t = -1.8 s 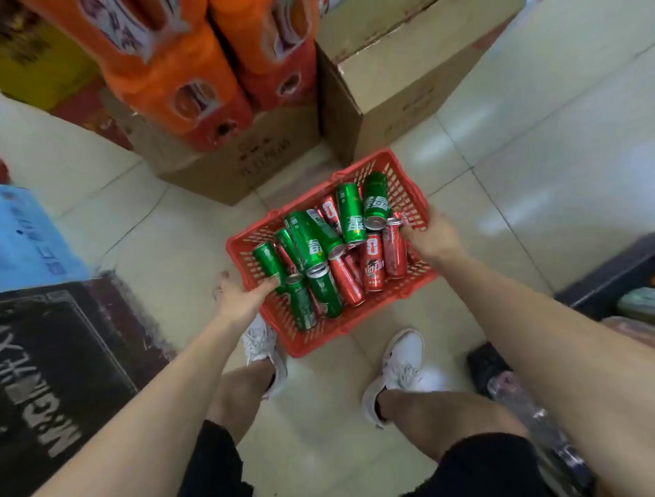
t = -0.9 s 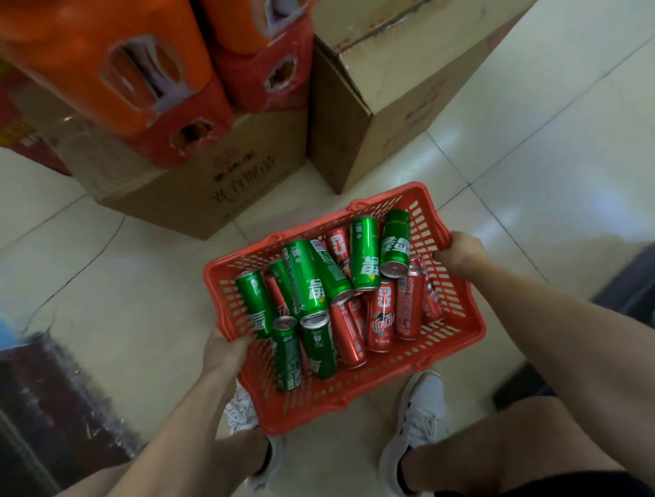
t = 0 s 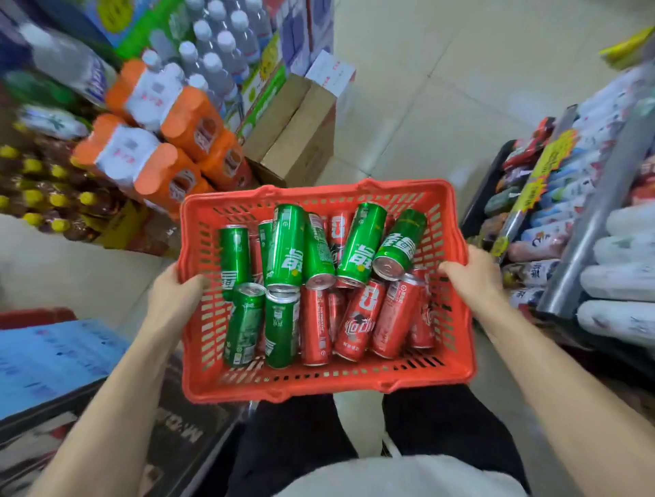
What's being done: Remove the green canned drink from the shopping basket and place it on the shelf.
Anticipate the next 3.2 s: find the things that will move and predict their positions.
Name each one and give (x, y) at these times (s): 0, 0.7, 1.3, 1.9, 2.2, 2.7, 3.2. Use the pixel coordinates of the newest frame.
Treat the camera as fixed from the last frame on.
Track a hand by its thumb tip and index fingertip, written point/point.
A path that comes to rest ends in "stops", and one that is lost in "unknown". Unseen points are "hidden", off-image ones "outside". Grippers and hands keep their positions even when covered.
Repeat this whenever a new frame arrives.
red plastic shopping basket: (325, 291) outside outside outside outside outside outside
left hand: (206, 283)/(205, 277) (433, 322)/(452, 316) outside outside outside outside outside
right hand: (438, 266)/(441, 263) outside outside outside outside outside unknown

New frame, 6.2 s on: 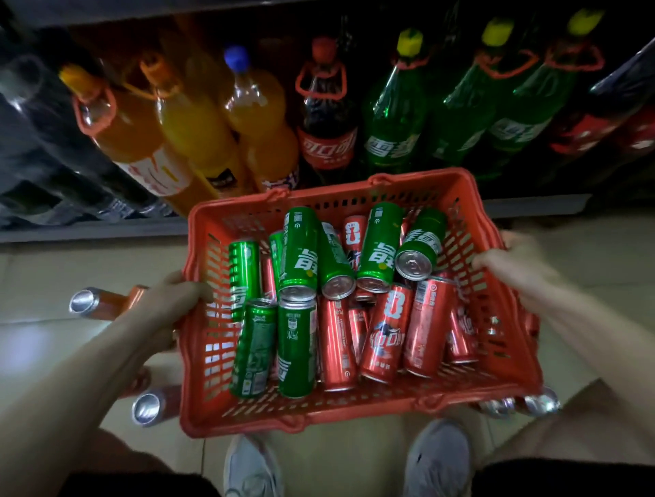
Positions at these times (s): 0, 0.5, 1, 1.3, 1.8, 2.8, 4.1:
red plastic shopping basket: (350, 304) (341, 304) (338, 301) (332, 310) stops
bunch of green Sprite cans: (356, 251) (356, 251) (356, 251) (356, 251) (340, 261) (345, 262) (347, 252)
left hand: (211, 302)/(218, 283) (222, 307)/(228, 289) (225, 283)/(197, 265) (304, 266)/(276, 238) (315, 281)/(286, 254) (321, 247)/(314, 260) (347, 240)/(328, 231)
right hand: (475, 270)/(467, 253) (446, 274)/(440, 261) (449, 267)/(451, 256) (419, 248)/(393, 209) (413, 275)/(378, 245) (411, 272)/(386, 257) (349, 243)/(352, 242)

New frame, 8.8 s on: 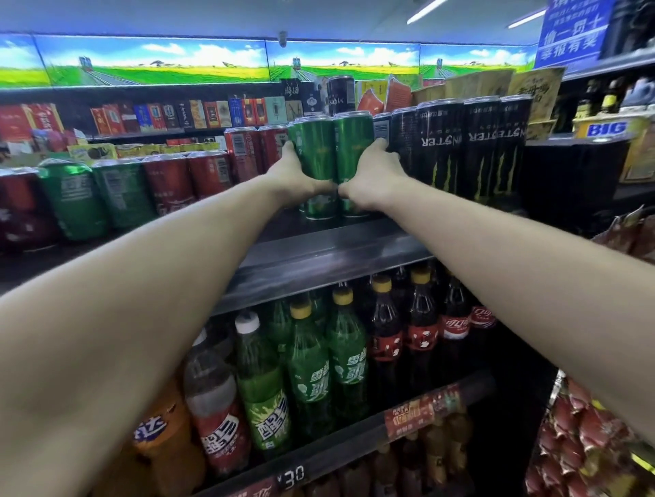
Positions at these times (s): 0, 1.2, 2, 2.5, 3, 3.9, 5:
left hand: (339, 188)/(293, 152) (321, 180)/(293, 159) (319, 186)/(309, 195) (288, 258)/(281, 262) outside outside outside
right hand: (341, 189)/(385, 141) (344, 184)/(368, 147) (346, 183)/(361, 166) (339, 224)/(333, 207) outside outside outside

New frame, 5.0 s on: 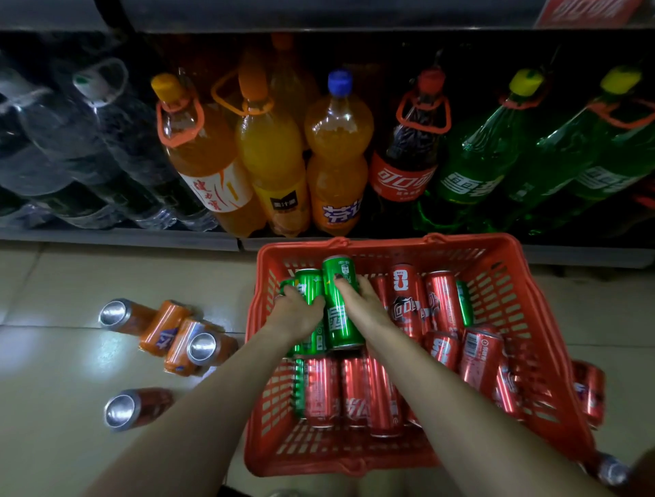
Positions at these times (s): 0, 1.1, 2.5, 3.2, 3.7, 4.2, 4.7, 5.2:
bunch of green Sprite cans: (326, 309) (337, 310) (332, 327) (332, 352) (336, 356) (333, 358) (339, 356) (352, 321)
left hand: (320, 293)/(287, 284) (331, 311)/(293, 289) (331, 314)/(308, 275) (352, 370)/(321, 331) (345, 381)/(320, 346) (344, 373)/(288, 338) (356, 393)/(306, 327) (346, 334)/(309, 284)
right hand: (336, 275)/(346, 270) (337, 287)/(350, 285) (332, 310)/(346, 287) (317, 307)/(324, 277) (316, 307)/(325, 286) (321, 319)/(316, 290) (329, 313)/(329, 288) (362, 284)/(348, 286)

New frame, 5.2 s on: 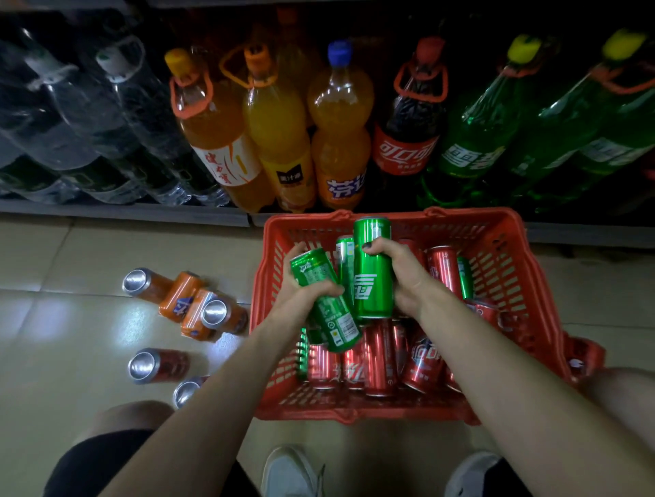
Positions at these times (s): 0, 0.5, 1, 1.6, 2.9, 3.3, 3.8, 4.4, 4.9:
bunch of green Sprite cans: (348, 285) (444, 103) hidden hidden hidden hidden hidden hidden hidden
right hand: (359, 253)/(347, 256) (477, 35)/(436, 22) unknown

